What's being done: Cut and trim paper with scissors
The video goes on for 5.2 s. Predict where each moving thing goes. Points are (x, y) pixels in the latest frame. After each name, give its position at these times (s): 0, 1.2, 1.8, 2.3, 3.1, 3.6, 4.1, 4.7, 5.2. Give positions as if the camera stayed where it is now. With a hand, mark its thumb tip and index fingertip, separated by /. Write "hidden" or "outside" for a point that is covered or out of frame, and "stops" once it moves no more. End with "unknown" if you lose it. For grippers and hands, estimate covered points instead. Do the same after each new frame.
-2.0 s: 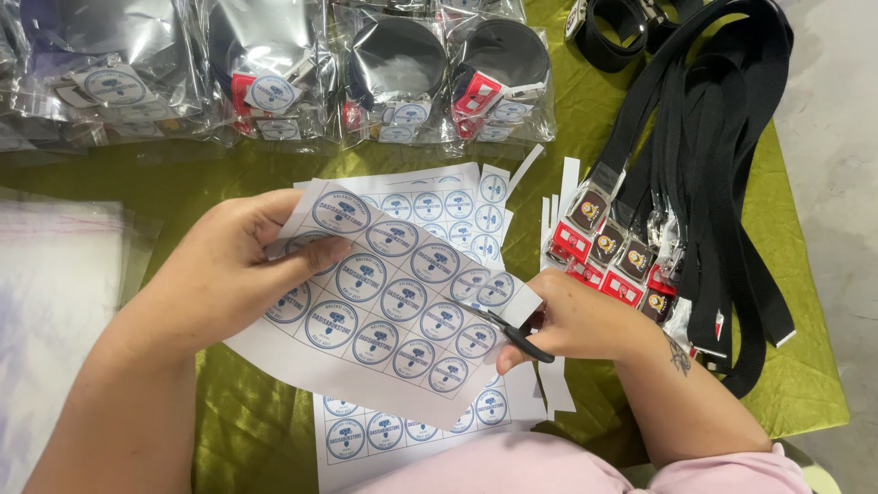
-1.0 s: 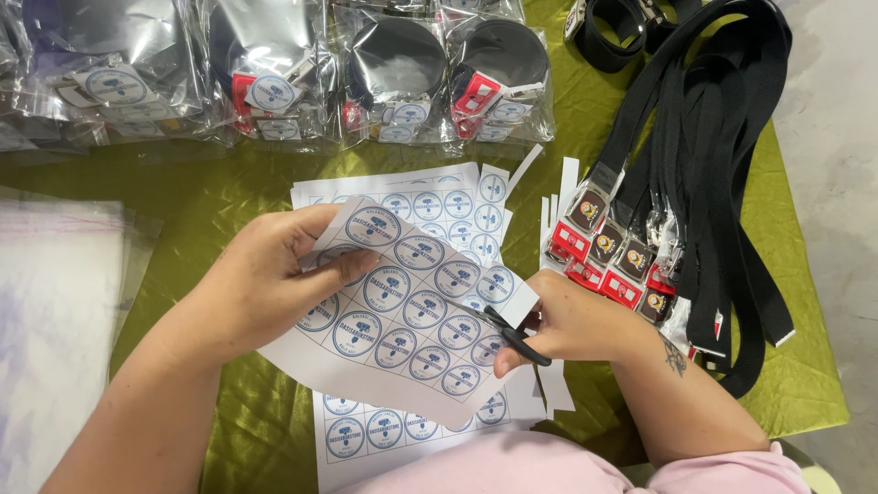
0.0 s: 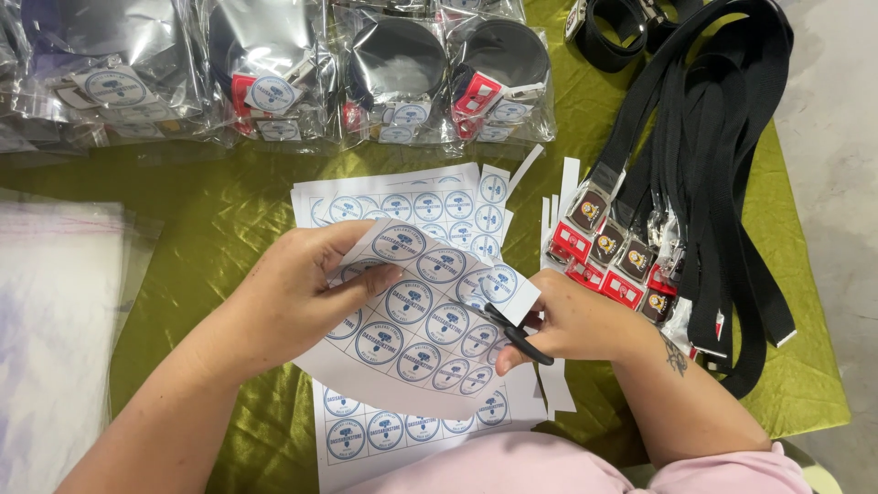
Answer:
paper sheet with blue round logos: (412, 321) (428, 323) (442, 336) (447, 336) (451, 349) (441, 351) (431, 363) stops
left hand: (394, 273)/(410, 271) (418, 311)/(435, 271) (438, 324)/(455, 286) (439, 324)/(455, 278) (454, 336)/(461, 274) (413, 331)/(454, 311) (430, 348)/(479, 295) (445, 357)/(488, 299) (442, 356)/(486, 296)
right hand: (494, 372)/(540, 326) (492, 370)/(546, 337) (491, 385)/(535, 343) (489, 371)/(528, 357) (486, 375)/(537, 336) (486, 374)/(536, 341) (489, 392)/(533, 343) (484, 391)/(537, 345) (483, 386)/(532, 356)

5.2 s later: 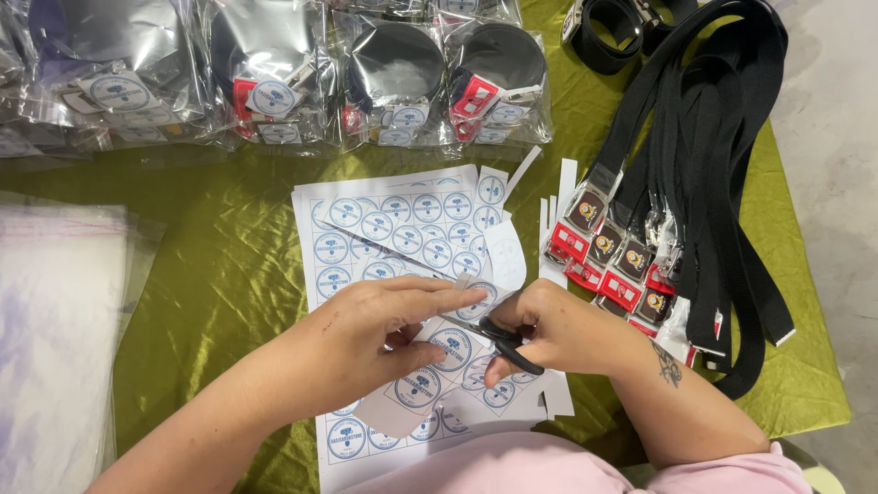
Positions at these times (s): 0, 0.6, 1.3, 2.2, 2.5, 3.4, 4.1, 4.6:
black-handled scissors: (497, 338) (515, 325) (544, 254) (522, 318) (522, 318) (522, 315) (522, 311) (522, 320)
paper sheet with blue round logos: (434, 365) (444, 355) (460, 275) (313, 157) (325, 167) (334, 180) (340, 185) (370, 201)
paper strip with blue logos: (495, 268) (452, 269) hidden hidden hidden hidden hidden hidden
left hand: (441, 355)/(485, 296) (419, 322)/(423, 209) (448, 307)/(454, 291) (380, 247)/(390, 210) (387, 252)/(394, 207) (392, 261)/(404, 216) (399, 263)/(410, 223) (415, 273)/(422, 233)
right hand: (483, 386)/(531, 356) (491, 346)/(533, 340) (511, 274)/(520, 276) (527, 361)/(503, 337) (522, 362)/(513, 342) (509, 356)/(527, 336) (496, 347)/(527, 332) (492, 349)/(547, 320)

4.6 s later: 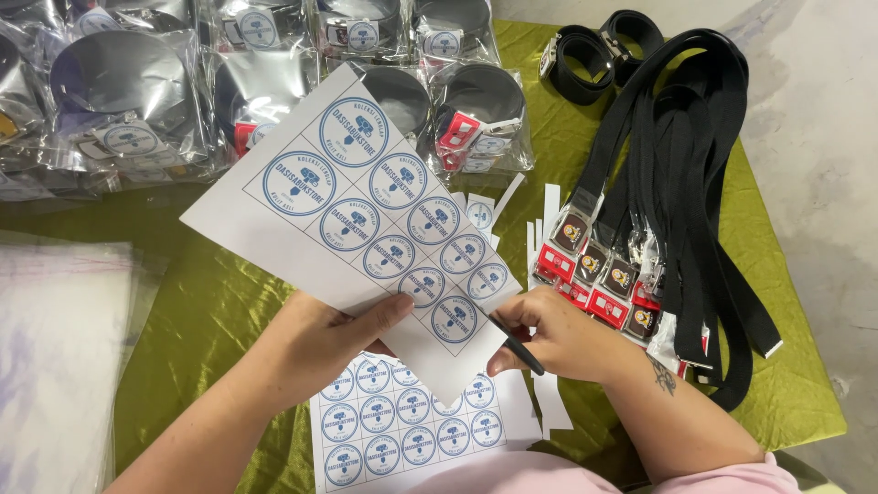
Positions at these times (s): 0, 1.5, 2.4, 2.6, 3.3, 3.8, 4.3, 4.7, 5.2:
paper sheet with blue round logos: (361, 233) (401, 261) (401, 272) (403, 276) (418, 292) (433, 305) (432, 304) (433, 309) (446, 327)
left hand: (403, 300)/(411, 261) (429, 324)/(443, 314) (419, 296)/(416, 269) (416, 289)/(408, 289) (430, 299)/(421, 256) (445, 312)/(448, 277) (446, 312)/(446, 280) (429, 296)/(424, 255) (443, 306)/(444, 276)
right hand: (482, 372)/(534, 341) (487, 348)/(516, 356) (482, 343)/(534, 345) (489, 347)/(527, 349) (479, 344)/(527, 350) (481, 355)/(504, 357) (473, 347)/(513, 351) (470, 348)/(518, 349) (496, 354)/(517, 348)

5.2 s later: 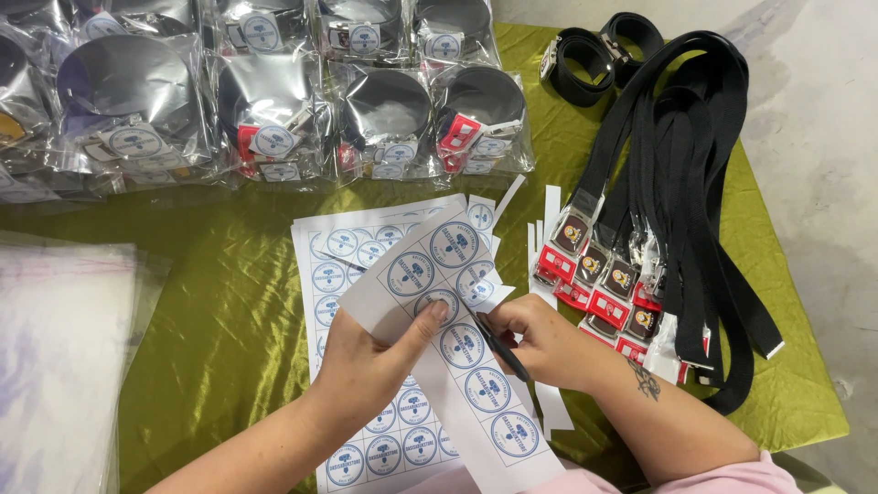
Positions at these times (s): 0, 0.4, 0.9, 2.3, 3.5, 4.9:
black-handled scissors: (497, 342) (500, 338) (498, 346) (485, 370) (486, 364) (503, 293)
paper sheet with blue round logos: (446, 327) (447, 326) (461, 350) (447, 395) (458, 395) (423, 324)
paper strip with blue logos: hidden hidden hidden (456, 317) (470, 310) (476, 339)
left hand: (443, 306)/(444, 276) (440, 309)/(443, 280) (440, 307)/(441, 312) (420, 365)/(459, 315) (434, 374)/(467, 314) (430, 317)/(430, 302)
right hand: (496, 354)/(518, 348) (476, 345)/(520, 347) (482, 358)/(502, 353) (474, 378)/(508, 372) (482, 373)/(517, 363) (469, 315)/(471, 314)

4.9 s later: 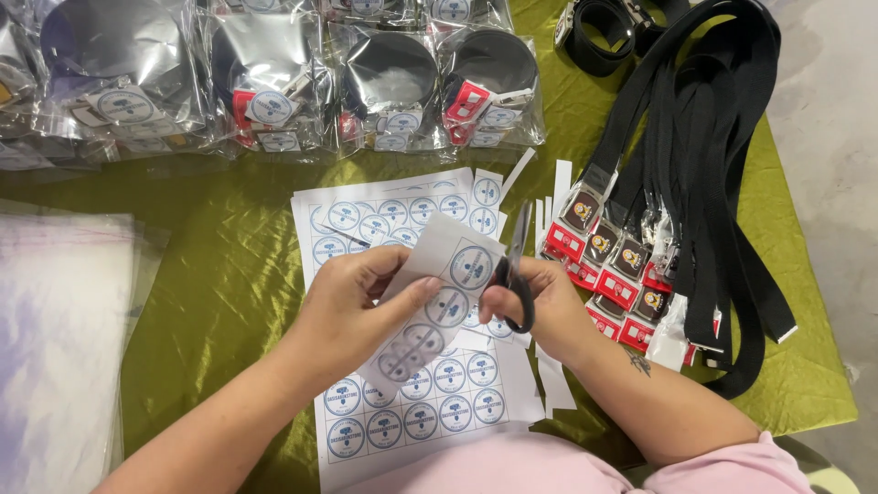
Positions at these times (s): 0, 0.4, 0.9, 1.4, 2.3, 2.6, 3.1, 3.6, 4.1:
black-handled scissors: (514, 272) (563, 249) (546, 268) (476, 331) (483, 334) (482, 333) (480, 329) stops
paper sheet with blue round logos: (432, 302) (415, 263) (423, 285) (319, 301) (344, 305) (342, 307) (341, 304) (349, 301) (355, 299)
left hand: (439, 295)/(439, 280) (480, 360)/(455, 354) (488, 366)/(464, 283) (390, 275)/(385, 240) (441, 311)/(420, 267) (434, 310)/(419, 262) (349, 284)/(398, 258) (330, 278)/(411, 254) (394, 292)/(429, 256)
right hand: (479, 294)/(481, 293) (515, 262)/(519, 263) (502, 287)/(505, 295) (483, 365)/(446, 344) (486, 369)/(453, 352) (482, 370)/(461, 357) (476, 366)/(474, 363) (475, 362)/(472, 355) (475, 356)/(475, 352)

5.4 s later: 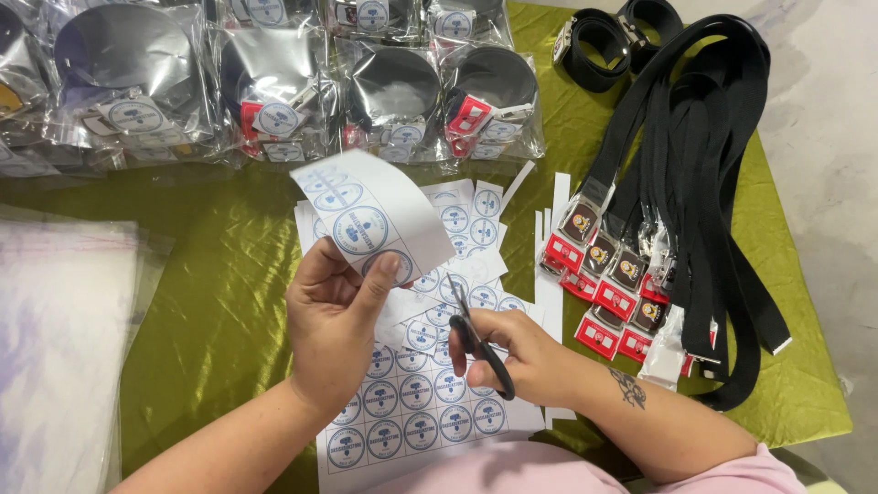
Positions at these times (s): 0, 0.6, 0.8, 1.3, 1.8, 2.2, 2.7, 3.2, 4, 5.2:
black-handled scissors: (472, 338) (471, 351) (471, 351) (470, 345) (474, 341) (475, 341) (478, 338) (485, 339) (483, 322) (477, 341)
paper sheet with blue round logos: (373, 217) (417, 256) (420, 252) (416, 253) (415, 248) (421, 253) (426, 251) (427, 254) (331, 253) (381, 281)
left hand: (392, 266)/(383, 248) (428, 297)/(416, 293) (431, 300)/(420, 291) (428, 298)/(419, 285) (429, 299)/(419, 283) (436, 304)/(430, 281) (442, 310)/(436, 280) (449, 315)/(442, 286) (401, 278)/(385, 318) (438, 307)/(440, 326)
right hand: (470, 374)/(457, 358) (467, 386)/(458, 372) (464, 385)/(459, 371) (458, 379)/(469, 369) (458, 375)/(476, 367) (462, 377)/(475, 368) (466, 372)/(475, 366) (468, 370)/(482, 362) (482, 358)/(456, 343) (474, 371)/(449, 360)

